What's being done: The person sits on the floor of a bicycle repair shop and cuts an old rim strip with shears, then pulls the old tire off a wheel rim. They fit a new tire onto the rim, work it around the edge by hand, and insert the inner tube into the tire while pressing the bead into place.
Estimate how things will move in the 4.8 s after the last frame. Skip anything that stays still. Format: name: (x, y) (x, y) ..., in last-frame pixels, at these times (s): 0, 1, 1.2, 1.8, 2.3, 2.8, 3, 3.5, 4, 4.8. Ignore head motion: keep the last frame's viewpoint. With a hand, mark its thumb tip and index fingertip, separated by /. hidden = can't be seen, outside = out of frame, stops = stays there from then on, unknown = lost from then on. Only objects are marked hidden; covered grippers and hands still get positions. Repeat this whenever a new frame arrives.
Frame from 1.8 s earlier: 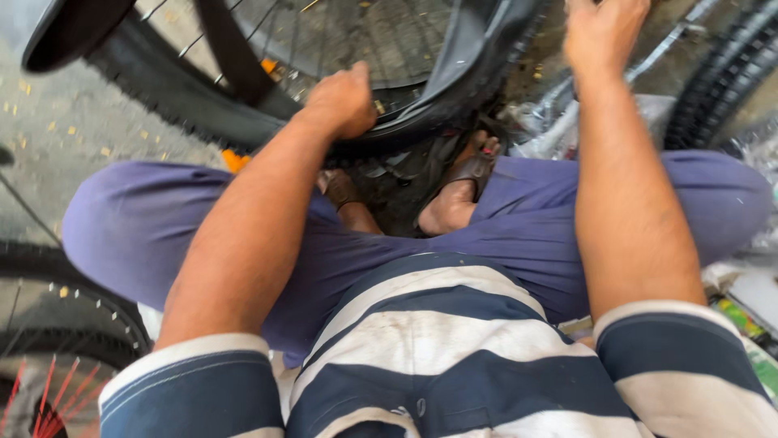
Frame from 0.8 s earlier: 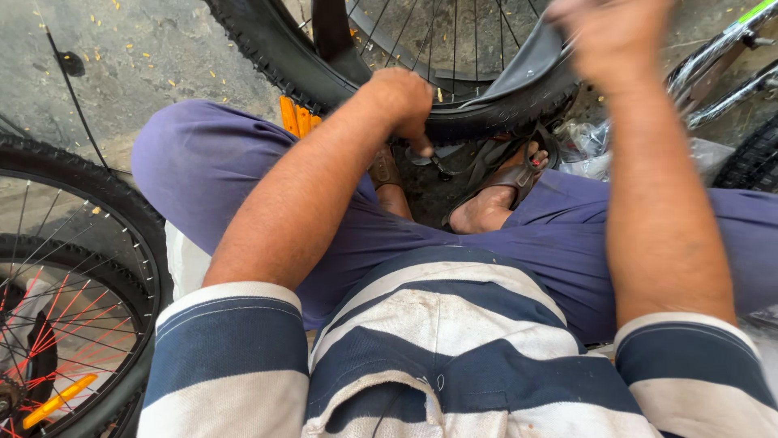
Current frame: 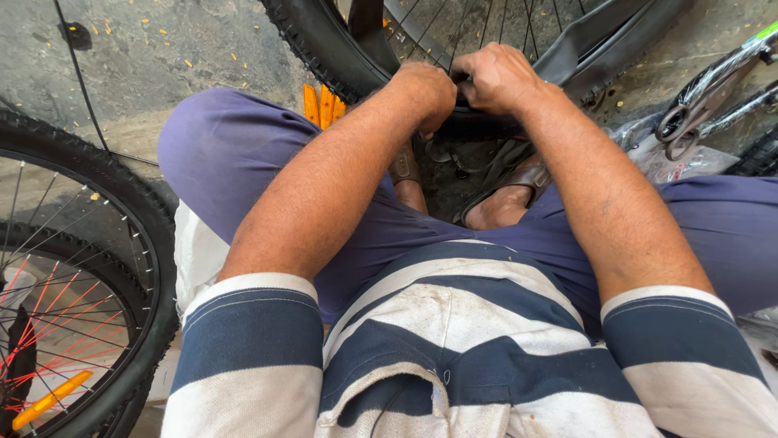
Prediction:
bicycle wheel with knobby black tire: (468, 43) (471, 43) (472, 42) (470, 48) (467, 45) (464, 45) (467, 46) (467, 39) (479, 23) outside
flat black inner tube: (565, 49) (563, 55) (564, 55) (563, 60) (560, 58) (558, 60) (563, 57) (579, 57) (577, 62) (611, 19)
left hand: (423, 136)/(432, 109) (422, 136)/(430, 110) (421, 136)/(428, 110) (424, 137)/(433, 108) (421, 129)/(433, 109) (418, 133)/(429, 108) (419, 134)/(430, 109) (430, 135)/(442, 120) (435, 81)/(427, 71) (436, 59)/(429, 50)
right hand: (456, 85)/(444, 70) (453, 84)/(446, 61) (449, 84)/(447, 63) (451, 63)/(467, 57) (450, 63)/(465, 56) (456, 61)/(464, 60) (454, 88)/(460, 63) (459, 95)/(434, 53) (443, 103)/(440, 35) (446, 81)/outside

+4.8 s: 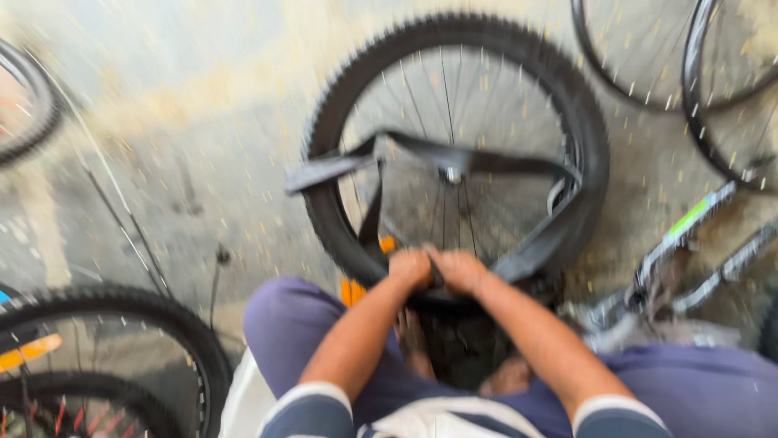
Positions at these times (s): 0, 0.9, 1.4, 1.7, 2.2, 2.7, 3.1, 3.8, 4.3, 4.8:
bicycle wheel with knobby black tire: (453, 168) (423, 200) (454, 254) (454, 255) (458, 244) (455, 246) stops
flat black inner tube: (541, 237) (522, 261) (526, 268) (526, 266) (540, 255) (525, 263) (522, 261) (519, 261) (517, 263) (514, 265)
small metal valve nut: hidden hidden hidden hidden (450, 265) (417, 273) hidden hidden hidden hidden
left hand: (429, 269)/(426, 263) (431, 290)/(413, 273) (435, 288)/(422, 273) (438, 287)/(428, 273) (421, 289)/(417, 291) (410, 279)/(407, 286) stops

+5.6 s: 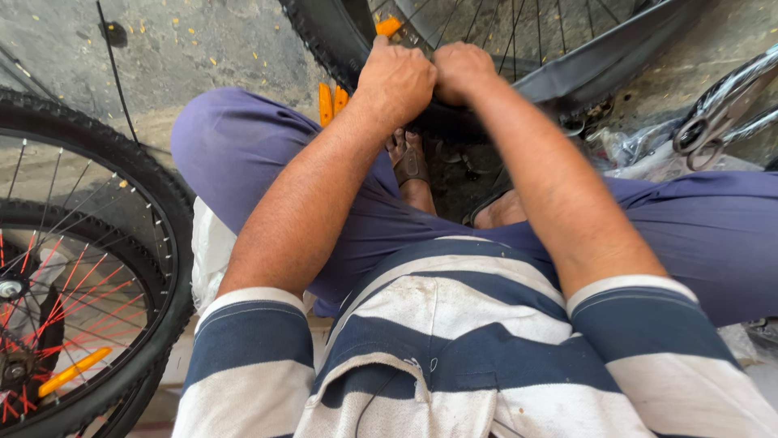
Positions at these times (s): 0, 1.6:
flat black inner tube: (581, 67) (560, 81)
left hand: (419, 80)/(412, 90) (415, 83)/(417, 49)
right hand: (436, 79)/(442, 72) (530, 25)/outside

